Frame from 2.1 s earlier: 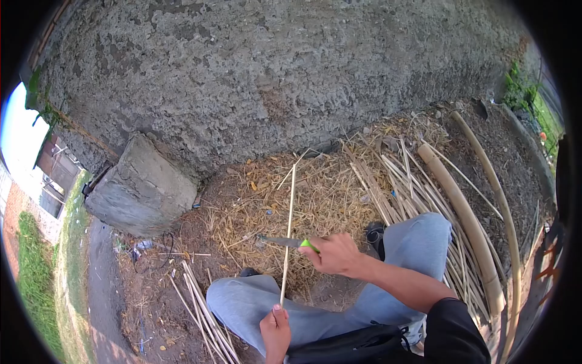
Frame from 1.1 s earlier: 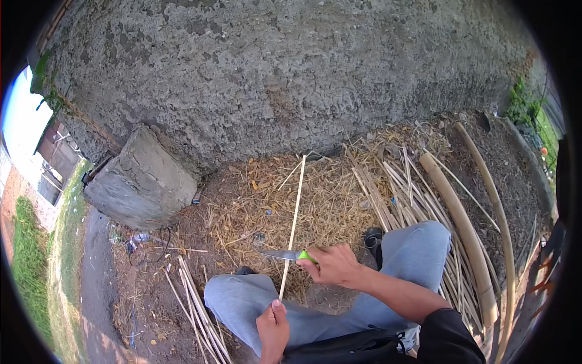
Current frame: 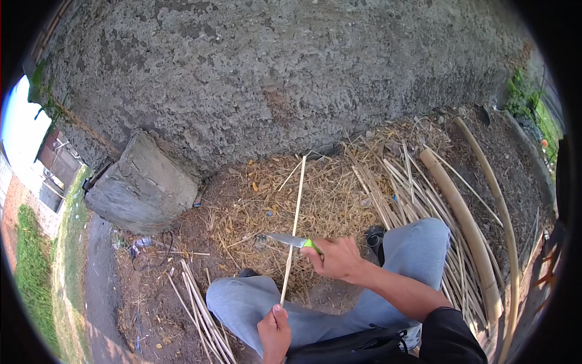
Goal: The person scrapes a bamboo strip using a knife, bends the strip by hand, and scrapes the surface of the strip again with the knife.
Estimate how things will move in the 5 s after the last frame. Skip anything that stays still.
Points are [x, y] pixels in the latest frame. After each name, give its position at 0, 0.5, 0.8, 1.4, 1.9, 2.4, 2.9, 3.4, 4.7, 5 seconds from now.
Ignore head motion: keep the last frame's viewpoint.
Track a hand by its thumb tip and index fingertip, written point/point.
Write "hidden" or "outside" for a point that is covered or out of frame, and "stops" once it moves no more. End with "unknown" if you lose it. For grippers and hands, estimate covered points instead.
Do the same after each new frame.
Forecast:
long thin bamboo strip: [292, 246] [291, 253] [290, 258] [288, 264] [284, 267] [283, 262] [289, 269] [288, 272] stops
knife with green handle: [305, 243] [313, 225] [313, 219] [310, 232] [326, 211] [294, 271] [316, 229] [310, 231] [296, 255] [303, 230]
left hand: [278, 306]/[286, 319] [276, 316]/[280, 323] [274, 322]/[278, 330] stops
right hand: [306, 247]/[318, 246] [311, 234]/[325, 236] [312, 227]/[327, 230] [314, 229]/[325, 232] [327, 217]/[337, 224] [293, 278]/[306, 274] [316, 233]/[325, 241] [309, 236]/[320, 239] [298, 261]/[311, 257] [301, 237]/[312, 236]

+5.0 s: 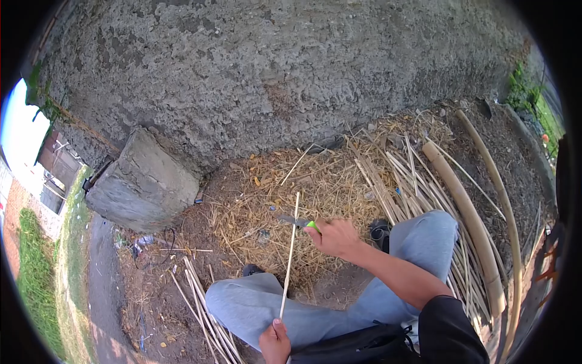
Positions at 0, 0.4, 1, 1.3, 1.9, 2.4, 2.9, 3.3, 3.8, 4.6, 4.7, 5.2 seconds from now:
long thin bamboo strip: [289, 267] [293, 267] [284, 267] [287, 266] [297, 257] [280, 249] [300, 192] [303, 196] [289, 204] [288, 204] [292, 204] [291, 208]
knife with green handle: [308, 224] [312, 221] [327, 208] [339, 197] [358, 184] [387, 169] [430, 147] [419, 153] [423, 158] [427, 162] [427, 161] [421, 160]
left hand: [278, 321]/[282, 330] [280, 320]/[281, 328] [275, 326]/[279, 334] [276, 325]/[282, 332] [284, 323]/[286, 327] [252, 296]/[246, 300] [270, 212]/[265, 205] [268, 220]/[265, 213] [264, 220]/[260, 212] [270, 220]/[262, 211] [272, 221]/[264, 212] [275, 222]/[269, 212]
right hand: [307, 231]/[318, 230] [310, 226]/[323, 226] [326, 209]/[339, 219] [343, 194]/[339, 219] [362, 180]/[354, 202] [372, 173]/[365, 186] [422, 142]/[413, 145] [411, 147]/[403, 150] [414, 154]/[409, 154] [409, 155]/[407, 155] [410, 156]/[409, 155] [409, 156]/[403, 155]

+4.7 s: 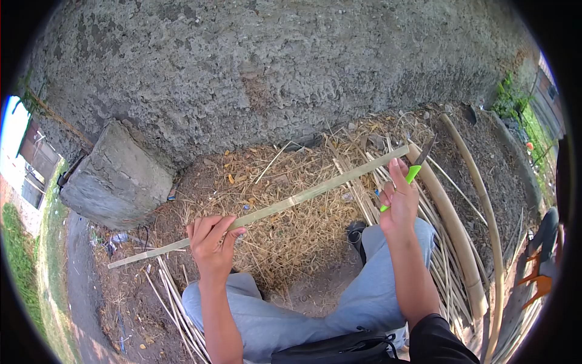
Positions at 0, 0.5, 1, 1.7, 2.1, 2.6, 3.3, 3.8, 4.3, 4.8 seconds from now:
long thin bamboo strip: [264, 212] [262, 216] [256, 218] [258, 218] [261, 218] [260, 217] [255, 216] [255, 215] [251, 217] [254, 221]
knife with green handle: [415, 168] [408, 167] [402, 168] [402, 168] [405, 167] [404, 168] [400, 169] stops
right hand: [396, 162]/[394, 161] [395, 163]/[388, 160] [393, 163]/[384, 161] [393, 164]/[384, 165] [394, 164]/[387, 166] [392, 165]/[385, 166] [389, 166]/[377, 166] stops

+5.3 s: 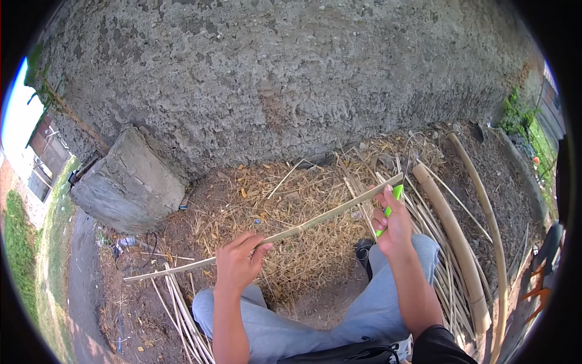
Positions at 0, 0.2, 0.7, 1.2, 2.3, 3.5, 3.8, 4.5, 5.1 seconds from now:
long thin bamboo strip: [273, 238] [267, 231] [263, 250] [270, 268] [284, 281] [270, 271] [288, 265] [282, 269] [278, 280]
knife with green handle: [398, 189] [399, 183] [314, 248] [295, 273] [318, 232] [324, 231] [294, 287] [291, 286] [308, 242]
left hand: [268, 244]/[262, 241] [262, 245]/[259, 239] [249, 299]/[250, 295] [258, 320]/[266, 320] [268, 337]/[272, 339] [260, 326]/[272, 333] [269, 322]/[280, 332] [262, 326]/[275, 338] [262, 335]/[270, 343]
right hand: [390, 187]/[381, 188] [401, 185]/[389, 179] [322, 248]/[320, 238] [295, 282]/[301, 271] [315, 238]/[322, 237] [326, 234]/[329, 241] [299, 293]/[301, 281] [295, 285]/[305, 275] [308, 250]/[318, 247]

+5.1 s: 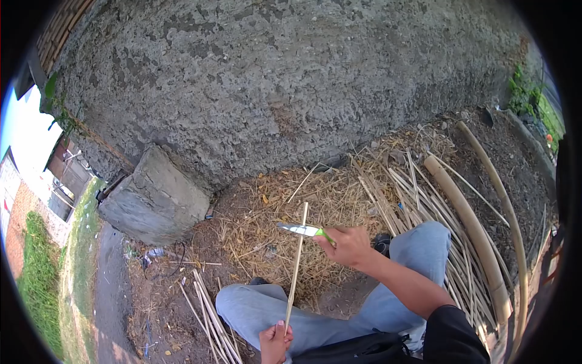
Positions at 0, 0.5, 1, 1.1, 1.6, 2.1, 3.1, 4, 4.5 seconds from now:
long thin bamboo strip: [296, 271] [288, 271] [287, 261] [288, 258] [289, 267] [293, 272] [296, 270] [297, 235] [307, 216]
knife with green handle: [317, 232] [311, 253] [297, 287] [297, 283] [305, 248] [310, 245] [327, 224] [394, 189] [428, 182]
left hand: [281, 322]/[289, 330] [278, 321]/[288, 330] [283, 314]/[292, 313] [282, 311]/[294, 316] [283, 320]/[293, 321] [286, 328]/[296, 328] [283, 330]/[290, 330] [289, 243]/[290, 248] [298, 227]/[293, 212]
right hand: [317, 238]/[327, 237] [315, 254]/[321, 247] [300, 293]/[307, 282] [299, 288]/[307, 278] [304, 259]/[315, 255] [312, 244]/[323, 242] [324, 232]/[334, 235] [366, 191]/[366, 192] [418, 174]/[411, 184]

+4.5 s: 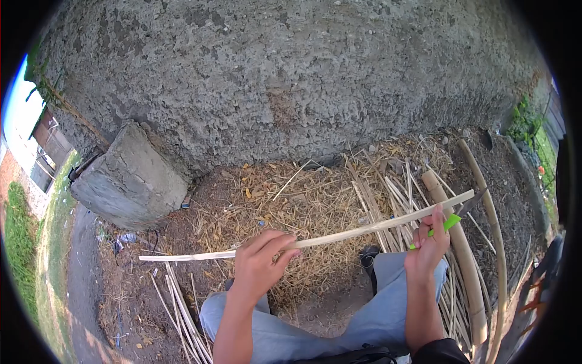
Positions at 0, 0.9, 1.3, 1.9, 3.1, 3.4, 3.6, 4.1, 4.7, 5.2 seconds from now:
long thin bamboo strip: [309, 242] [292, 246] [276, 243] [224, 135] [335, 165] [322, 160] [319, 169] [308, 186] [295, 208] [304, 241]
knife with green handle: [452, 219] [437, 220] [451, 231] [336, 242] [309, 290] [306, 294] [318, 275] [309, 279] [297, 294] [316, 245]
left hand: [295, 254]/[292, 236] [276, 246]/[279, 242] [271, 249]/[278, 243] [261, 242]/[238, 231] [275, 306]/[285, 311] [271, 312]/[284, 317] [273, 318]/[284, 323] [269, 333]/[279, 338] [263, 351]/[273, 355] outside
right hand: [443, 208]/[433, 217] [429, 204]/[417, 220] [420, 214]/[419, 215] [321, 251]/[326, 246] [313, 297]/[321, 288] [309, 300]/[316, 290] [318, 282]/[325, 273] [309, 291]/[316, 281] [298, 301]/[306, 292] [320, 251]/[326, 245]

